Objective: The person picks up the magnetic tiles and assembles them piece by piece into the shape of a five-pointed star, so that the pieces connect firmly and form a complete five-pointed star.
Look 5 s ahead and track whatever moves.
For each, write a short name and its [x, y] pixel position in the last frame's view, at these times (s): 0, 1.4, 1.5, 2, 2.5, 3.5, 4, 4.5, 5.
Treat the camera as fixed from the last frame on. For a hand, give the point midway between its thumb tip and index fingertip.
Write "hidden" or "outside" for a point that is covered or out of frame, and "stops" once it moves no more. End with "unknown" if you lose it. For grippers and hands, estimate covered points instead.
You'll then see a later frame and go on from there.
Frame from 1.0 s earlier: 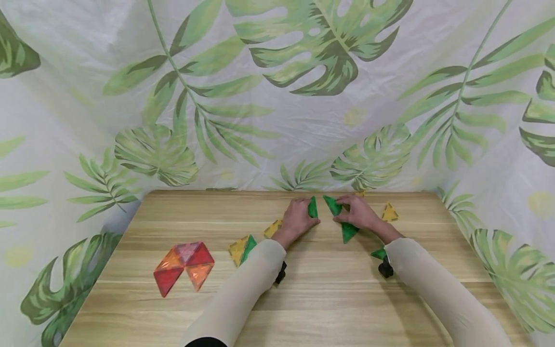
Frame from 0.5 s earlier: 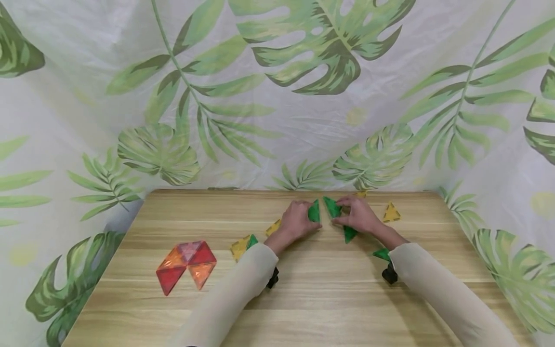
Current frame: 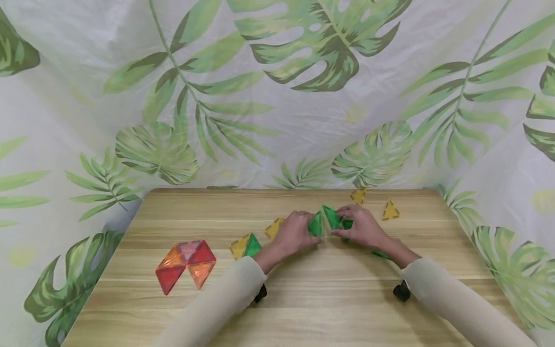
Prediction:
green triangle tile: [316, 225] [314, 250] [314, 250] [316, 248] [311, 250] stops
green triangle tile: [331, 218] [328, 248] stops
left hand: [308, 228] [305, 250] [306, 250] [306, 249] [314, 235] [336, 231] stops
right hand: [323, 223] [319, 254] [319, 255] [316, 253] [329, 244] [378, 250] [382, 252] [382, 252] [377, 250]

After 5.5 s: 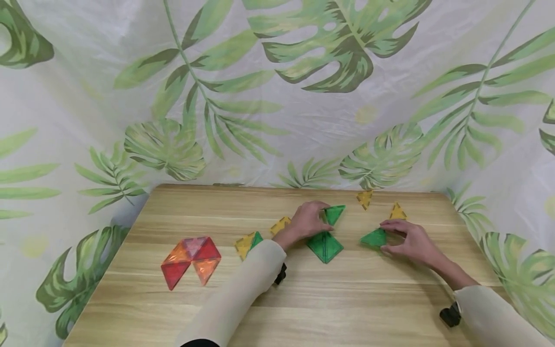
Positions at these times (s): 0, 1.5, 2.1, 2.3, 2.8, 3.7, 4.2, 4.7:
green triangle tile: [333, 213] [304, 210] [305, 211] stops
green triangle tile: [376, 238] [329, 218] [324, 218] [321, 218] stops
left hand: [321, 217] [292, 213] [295, 215] [296, 216] [297, 217] [329, 215] [354, 222] [361, 225]
right hand: [368, 237] [322, 215] [315, 214] [313, 214] [311, 214] [353, 207] [381, 213] [380, 216]

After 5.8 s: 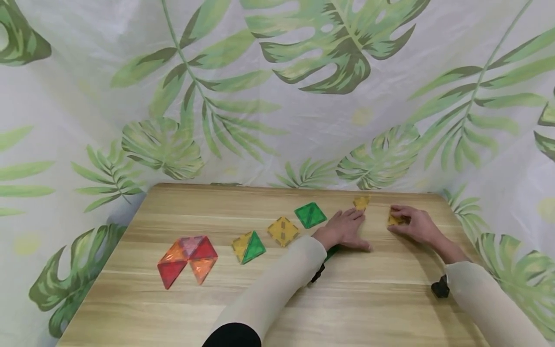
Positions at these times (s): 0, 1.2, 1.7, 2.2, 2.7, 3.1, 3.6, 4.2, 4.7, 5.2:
yellow triangle tile: [361, 202] [361, 220] [362, 222] [361, 230] [356, 240] [355, 244] stops
yellow triangle tile: [395, 219] [392, 224] [391, 224] [387, 230] [380, 244] [374, 247] [370, 247] stops
left hand: [357, 229] [351, 224] [352, 225] [352, 232] [346, 242] [345, 247] [344, 251] [344, 252] [343, 249] [320, 241]
right hand: [377, 219] [374, 226] [373, 226] [371, 231] [366, 245] [360, 250] [356, 250] [352, 249] [353, 246] [336, 242]

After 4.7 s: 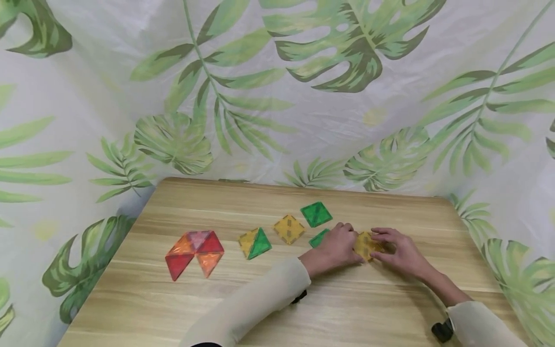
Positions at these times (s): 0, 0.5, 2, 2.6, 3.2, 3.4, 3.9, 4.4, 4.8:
red, orange and pink tile assembly: [195, 253] [195, 253] [195, 253] [195, 253] [198, 251] [198, 253] [204, 276] [230, 294] [260, 292]
left hand: [349, 249] [326, 239] [218, 240] [191, 250] [184, 255] [182, 257] [186, 280] [212, 295] [240, 293]
right hand: [359, 245] [342, 241] [253, 266] [219, 274] [202, 268] [203, 271] [214, 298] [242, 316] [270, 312]

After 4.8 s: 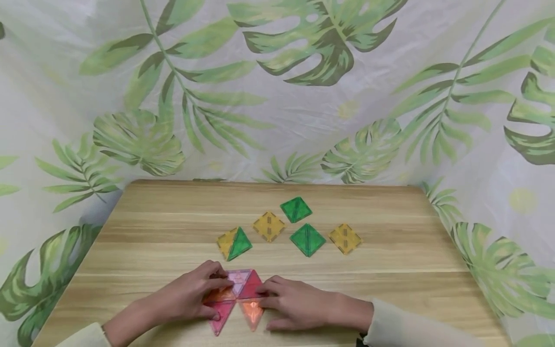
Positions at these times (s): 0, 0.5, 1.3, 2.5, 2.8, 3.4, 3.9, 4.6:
red, orange and pink tile assembly: [238, 298] [265, 289] [275, 284] [275, 284] [276, 284] [276, 283] [276, 283] [279, 280]
left hand: [220, 297] [249, 288] [258, 277] stops
right hand: [252, 314] [278, 302] [276, 274] [274, 267] [276, 267] [275, 264] [275, 262] [278, 260]

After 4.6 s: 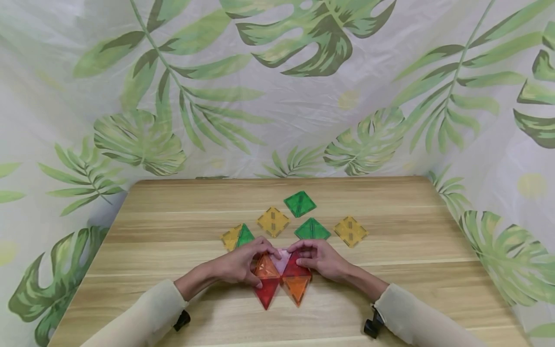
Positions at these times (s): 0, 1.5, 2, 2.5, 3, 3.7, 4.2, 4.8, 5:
left hand: [261, 271] [261, 266] [263, 266] [265, 264] [265, 257] [261, 254] [261, 266] [252, 256] [238, 242]
right hand: [282, 255] [277, 266] [274, 265] [274, 267] [275, 267] [276, 267] [276, 267] [271, 256] [263, 246]

